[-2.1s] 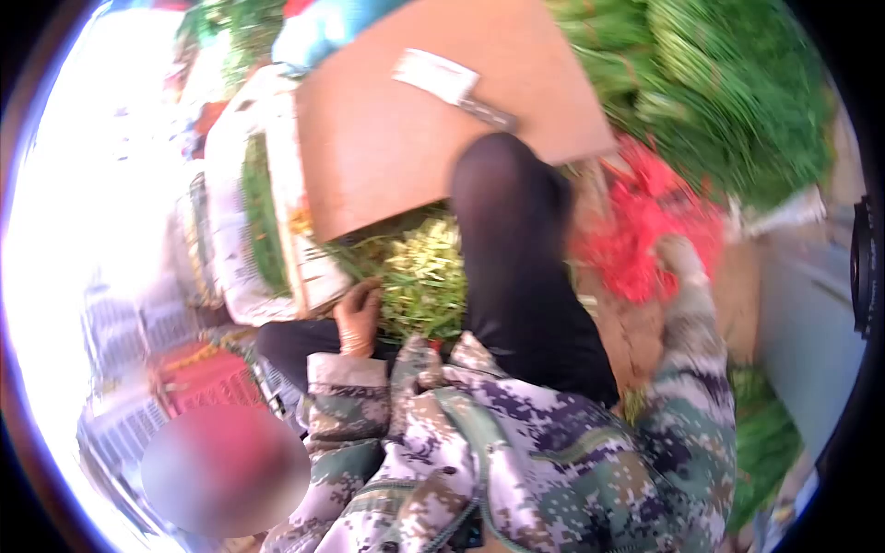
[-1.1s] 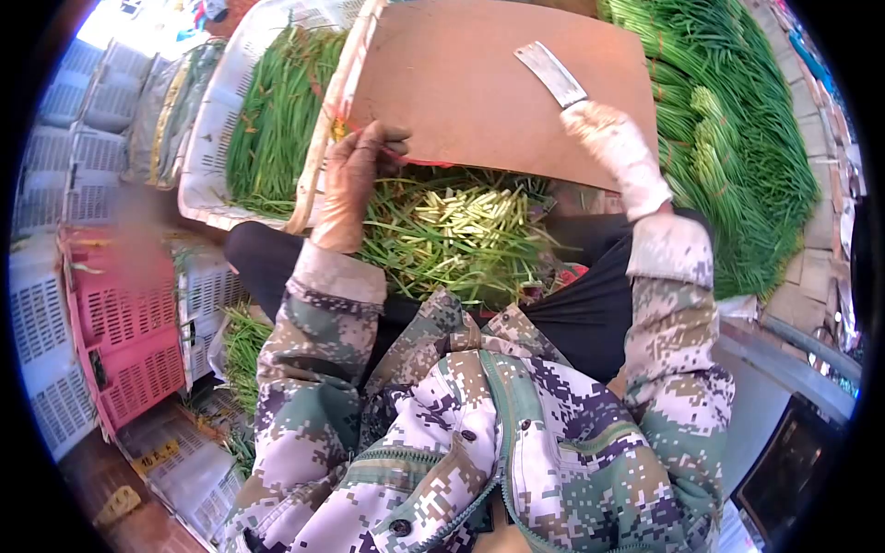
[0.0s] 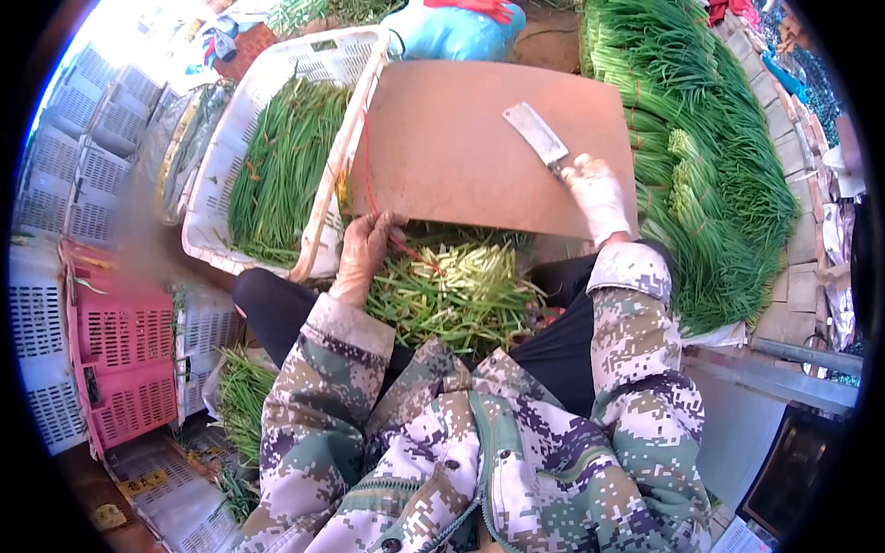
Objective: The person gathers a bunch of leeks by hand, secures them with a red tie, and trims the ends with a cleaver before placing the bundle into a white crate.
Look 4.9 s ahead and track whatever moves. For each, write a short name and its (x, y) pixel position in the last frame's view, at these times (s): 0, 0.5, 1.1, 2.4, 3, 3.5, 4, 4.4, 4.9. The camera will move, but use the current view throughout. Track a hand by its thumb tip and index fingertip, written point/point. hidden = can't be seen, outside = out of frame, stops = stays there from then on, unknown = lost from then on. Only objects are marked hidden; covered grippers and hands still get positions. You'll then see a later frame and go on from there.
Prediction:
metal cleaver: (546, 147) (605, 158) (656, 152) stops
red tie string: (371, 200) (418, 175) hidden (469, 126) stops
white plastic crate: (283, 159) (283, 159) (283, 159) (291, 162) (287, 159) (282, 160) (282, 160) (282, 160) (307, 174)
left hand: (389, 208)/(400, 219) (434, 126)/(423, 136) (448, 83)/(443, 80) (322, 270)/(301, 271) (280, 253)/(268, 243) (223, 305)/(214, 305) (262, 313)/(253, 309) (226, 279)/(226, 292) (238, 259)/(241, 266)
right hand: (567, 168)/(579, 163) (609, 187)/(615, 184) (586, 137)/(586, 134) (467, 171)/(462, 163) (485, 177)/(487, 178) (471, 154)/(472, 157) (484, 169)/(487, 171) (485, 173)/(485, 178) (316, 181)/(326, 191)

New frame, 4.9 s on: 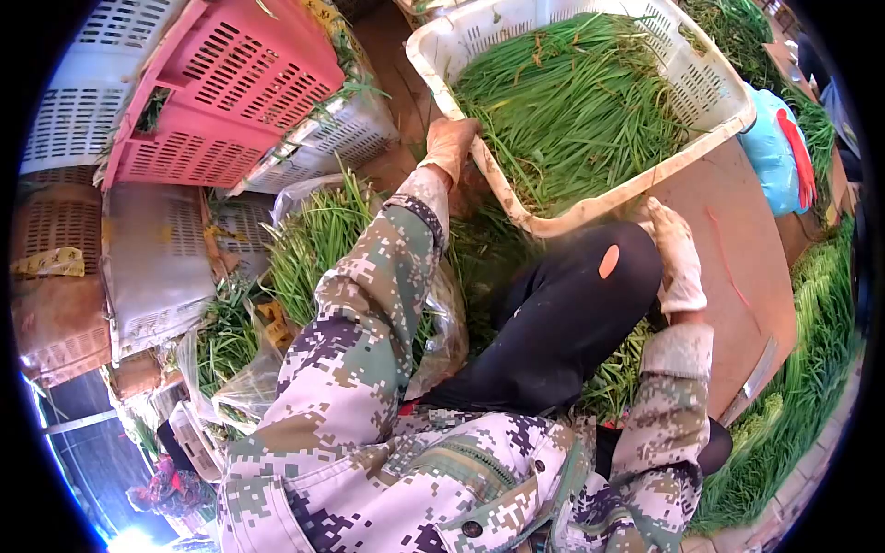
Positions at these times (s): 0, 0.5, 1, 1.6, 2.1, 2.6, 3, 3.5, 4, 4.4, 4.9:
white plastic crate: (581, 111) (581, 98) (553, 132) (555, 112) stops
bunch of leeks: hidden hidden hidden hidden hidden hidden (620, 98) (617, 93) (615, 101) (617, 87) (612, 117)
left hand: (476, 124)/(467, 129) (473, 128)/(459, 124) (424, 147)/(423, 144) (614, 102)/(590, 79) (632, 136)/(619, 91) (653, 104)/(639, 55) (635, 107)/(631, 60) (630, 97)/(630, 54) (622, 81)/(625, 56) (625, 81)/(625, 55) (623, 118)/(632, 92)
right hand: (654, 200)/(646, 208) (644, 170)/(634, 187) (686, 206)/(676, 207) (663, 322)/(661, 309) (653, 336)/(652, 325) (659, 333)/(659, 322) (662, 333)/(660, 323) (670, 328)/(670, 314) (668, 327)/(665, 314) (671, 333)/(667, 319) (650, 342)/(646, 333)

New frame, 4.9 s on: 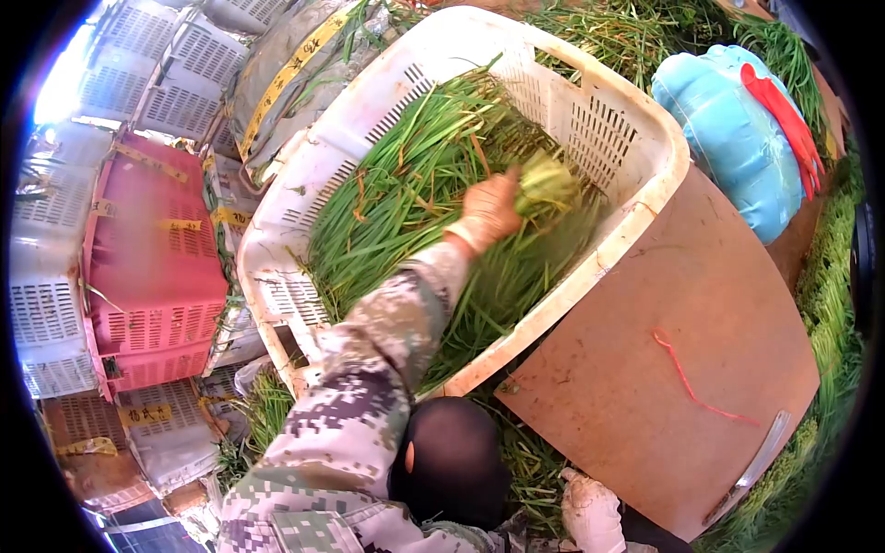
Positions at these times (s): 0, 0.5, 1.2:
left hand: (509, 210)/(513, 164) (559, 230)/(533, 157) (534, 194)/(520, 158)

